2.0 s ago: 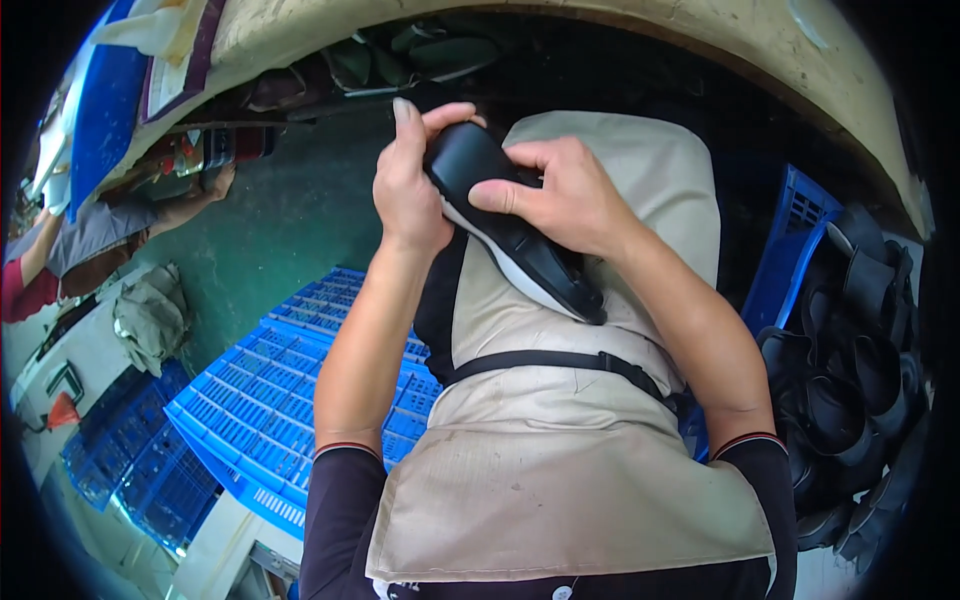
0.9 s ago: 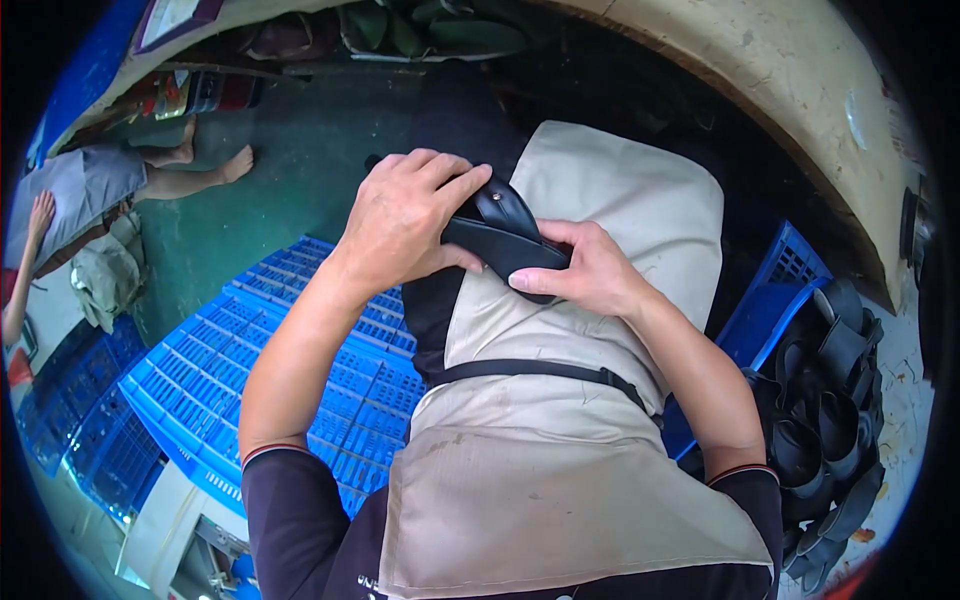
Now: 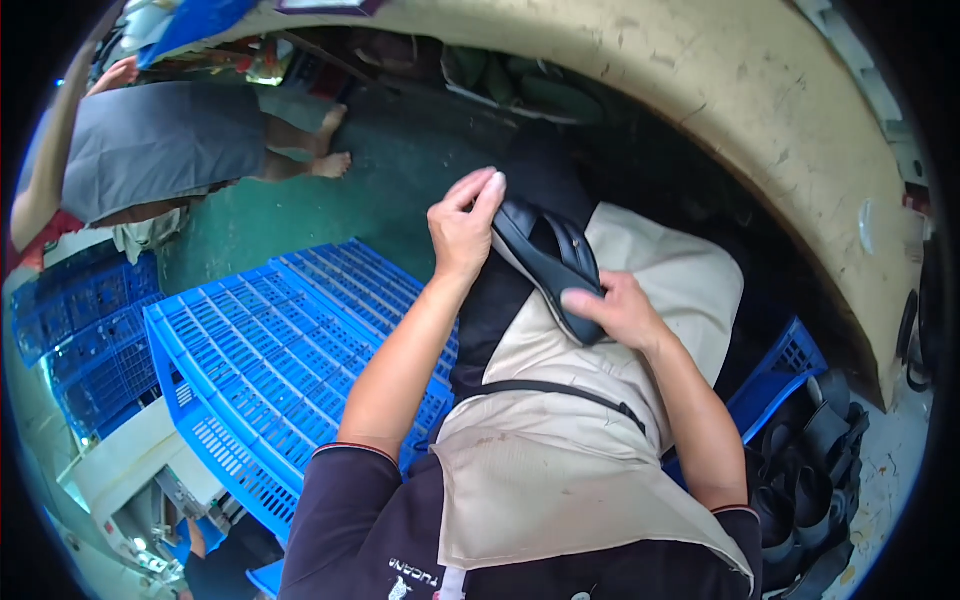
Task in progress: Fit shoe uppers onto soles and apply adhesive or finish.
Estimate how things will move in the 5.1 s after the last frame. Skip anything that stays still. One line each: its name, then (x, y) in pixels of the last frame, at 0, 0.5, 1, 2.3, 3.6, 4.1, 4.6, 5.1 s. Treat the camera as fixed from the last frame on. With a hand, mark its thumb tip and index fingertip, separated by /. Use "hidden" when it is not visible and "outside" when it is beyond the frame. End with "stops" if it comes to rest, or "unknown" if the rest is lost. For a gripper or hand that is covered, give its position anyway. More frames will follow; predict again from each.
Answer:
black shoe upper with pale insole: hidden hidden hidden hidden (837, 571) (817, 599) outside outside
left hand: (490, 183)/(485, 179) (367, 246)/(390, 240) (819, 505)/(812, 488) unknown

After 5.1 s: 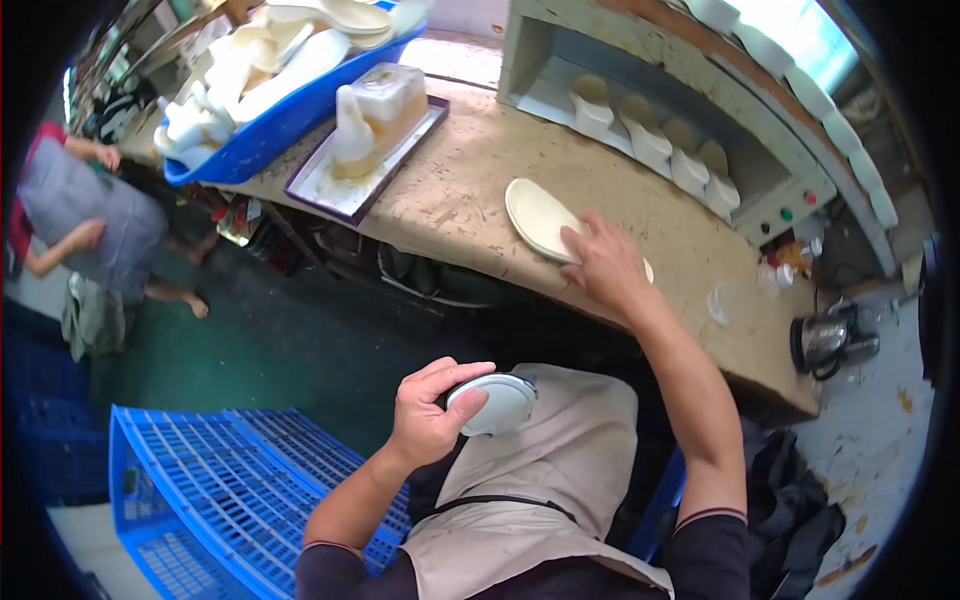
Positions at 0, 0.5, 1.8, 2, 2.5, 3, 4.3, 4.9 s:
black shoe upper with pale insole: (492, 403) (603, 393) (590, 382) (592, 393) (599, 418) (638, 377) (564, 420) (596, 393)
white wedge sole: (562, 228) (657, 393) (586, 412) (584, 421) (582, 442) (682, 403) (590, 419) (619, 388)
left hand: (477, 396)/(487, 374) (579, 353)/(586, 356) (552, 370)/(570, 375) (550, 376)/(570, 374) (574, 431)/(588, 414) (597, 424)/(598, 376) (566, 376)/(580, 379) (599, 351)/(608, 354)
right hand: (583, 278)/(577, 235) (684, 410)/(656, 394) (598, 424)/(595, 421) (597, 432)/(601, 434) (590, 452)/(599, 452) (713, 413)/(676, 375) (593, 440)/(583, 416) (624, 413)/(615, 389)

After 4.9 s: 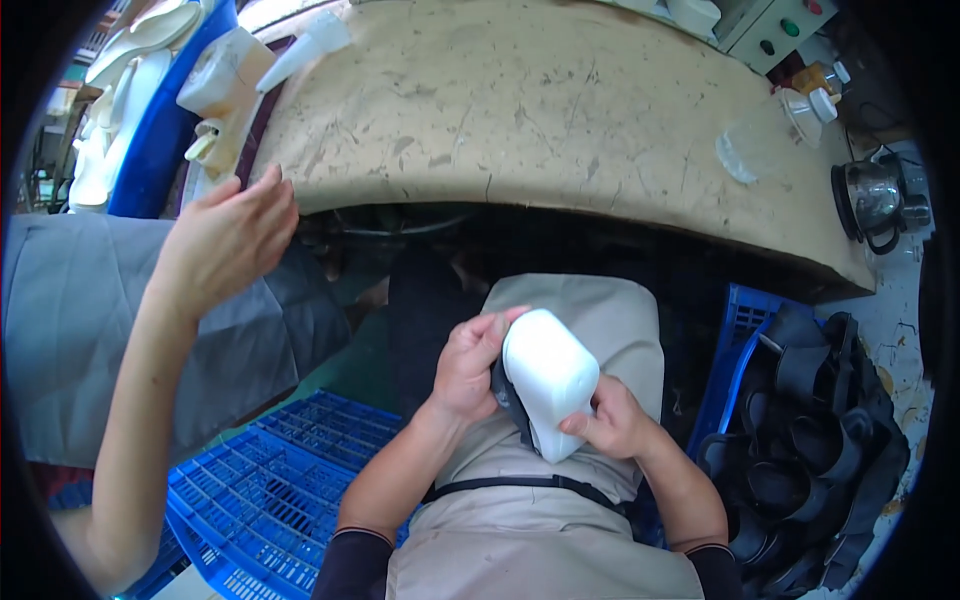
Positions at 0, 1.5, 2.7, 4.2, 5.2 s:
black shoe upper with pale insole: (507, 393) (501, 411) (422, 420) (458, 364) (456, 368)
white wedge sole: (550, 375) (542, 384) (454, 413) (420, 339) (425, 349)
left hand: (501, 320)/(528, 312) (507, 395)/(523, 371) (429, 488)/(421, 379) (421, 340)/(424, 341) (418, 346)/(426, 347)
right hand: (557, 425)/(551, 370) (529, 439)/(528, 377) (433, 456)/(457, 395) (451, 364)/(451, 355) (429, 424)/(446, 383)

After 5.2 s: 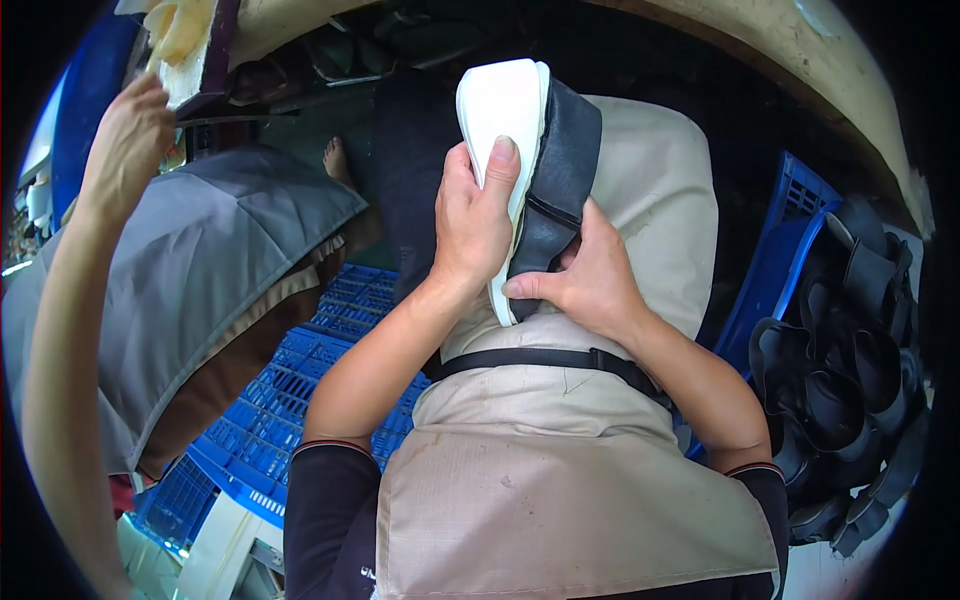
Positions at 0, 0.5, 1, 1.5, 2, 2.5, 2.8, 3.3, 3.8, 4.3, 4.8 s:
black shoe upper with pale insole: (558, 187) (546, 172) (715, 69) (706, 79) (437, 114) (412, 117) (432, 141) (459, 200) (472, 207) (477, 201) (499, 178)
white wedge sole: (502, 157) (478, 139) outside hidden outside outside outside (437, 60) (449, 89) (472, 84) (523, 43)
clear glue bottle with nozzle: (816, 15) (816, 15) (816, 15) (816, 15) (809, 12) (666, 126) (699, 114) (723, 117) (700, 117) (718, 98) (736, 126)
left hand: (500, 146)/(496, 159) (477, 146)/(492, 150) (733, 158)/outside (726, 119)/outside (441, 138)/outside (413, 152)/(364, 11) (423, 173)/(375, 15) (420, 211)/(384, 60) (422, 222)/(406, 82) (441, 225)/(424, 89) (479, 211)/(459, 71)
right hand: (515, 282)/(537, 213) (526, 249)/(524, 232) (759, 105)/outside unknown

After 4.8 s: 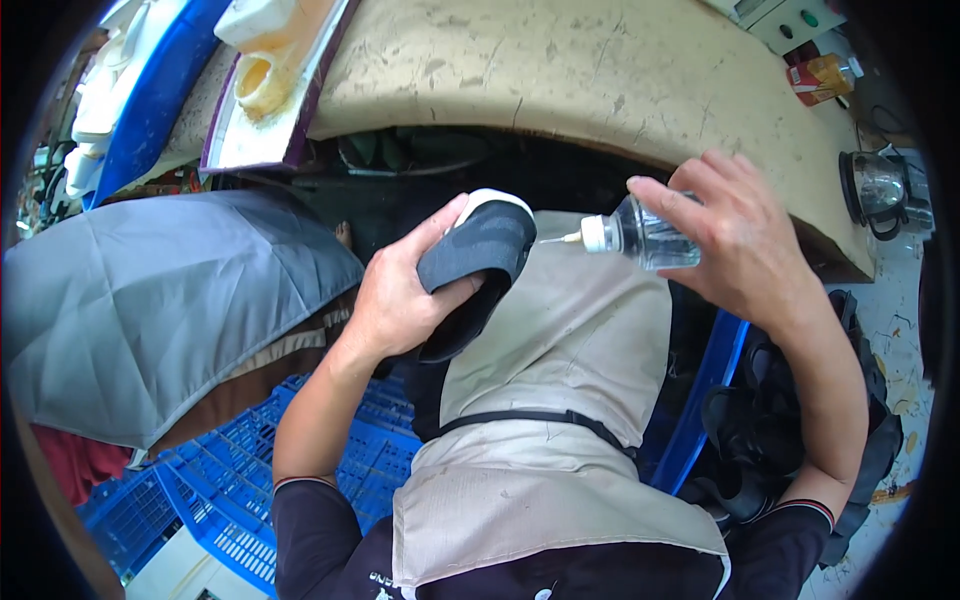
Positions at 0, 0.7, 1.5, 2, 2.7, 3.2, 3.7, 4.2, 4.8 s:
black shoe upper with pale insole: (477, 270) (611, 256) (548, 291) (503, 283) (566, 471) (631, 455) (625, 504) (582, 569) (589, 583)
white wedge sole: (495, 198) (627, 143) (547, 225) (510, 214) (577, 426) (643, 418) (642, 449) (589, 529) hidden
clear glue bottle with nozzle: (653, 232) (801, 124) (767, 104) stops
left hand: (465, 288)/(462, 211) (605, 264)/(594, 170) (529, 295)/(547, 233) (480, 268)/(496, 222) (551, 465)/(546, 453) (620, 458)/(618, 442) (612, 485)/(606, 459) (555, 549)/(560, 532) outside/(561, 534)
right hand: (679, 250)/(648, 188) (837, 127)/(860, 119) (590, 280)/(570, 227) (533, 262)/(527, 229) (583, 478)/(591, 451) (658, 463)/(644, 444) (656, 489)/(652, 464) (614, 540)/(602, 529) (610, 524)/(615, 522)

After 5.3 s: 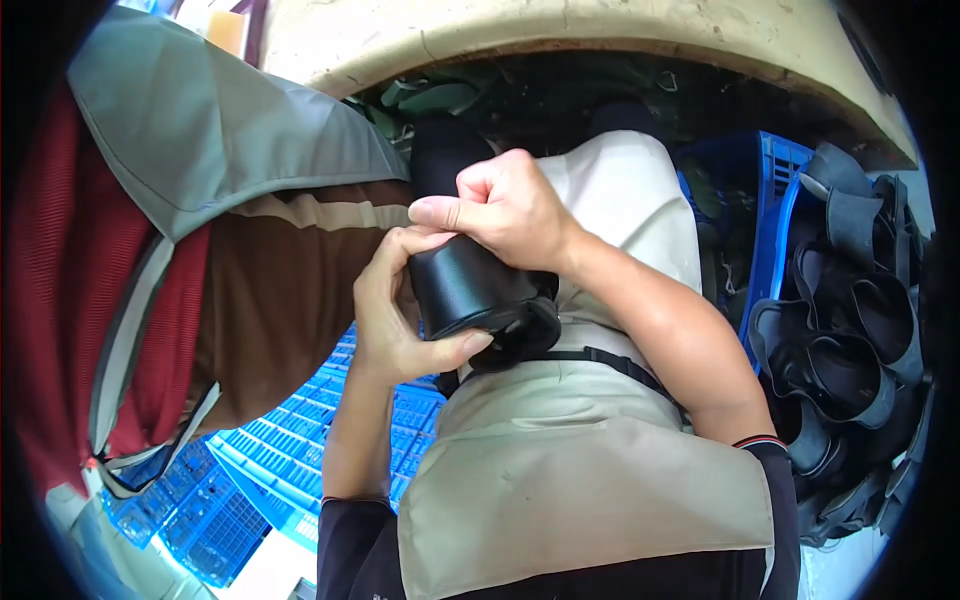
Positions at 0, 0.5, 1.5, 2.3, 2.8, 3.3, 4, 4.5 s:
black shoe upper with pale insole: (480, 297) (483, 203) (339, 154) (400, 10) (441, 149) (462, 198) (483, 217) (531, 211)
white wedge sole: hidden hidden hidden outside (420, 68) (435, 106) hidden hidden
left hand: (480, 350)/(450, 256) (451, 151)/(441, 175) (287, 214)/(283, 86) (392, 193)/(367, 132) (407, 130)/(400, 77) (421, 140)/(423, 111) (427, 129)/(449, 139) (468, 144)/(500, 155)
right hand: (429, 209)/(489, 238) (491, 271)/(470, 131) (366, 136)/(347, 127) outside (441, 88)/(425, 50) (461, 127)/(449, 105) (466, 120)/(475, 135) (484, 111)/(532, 144)

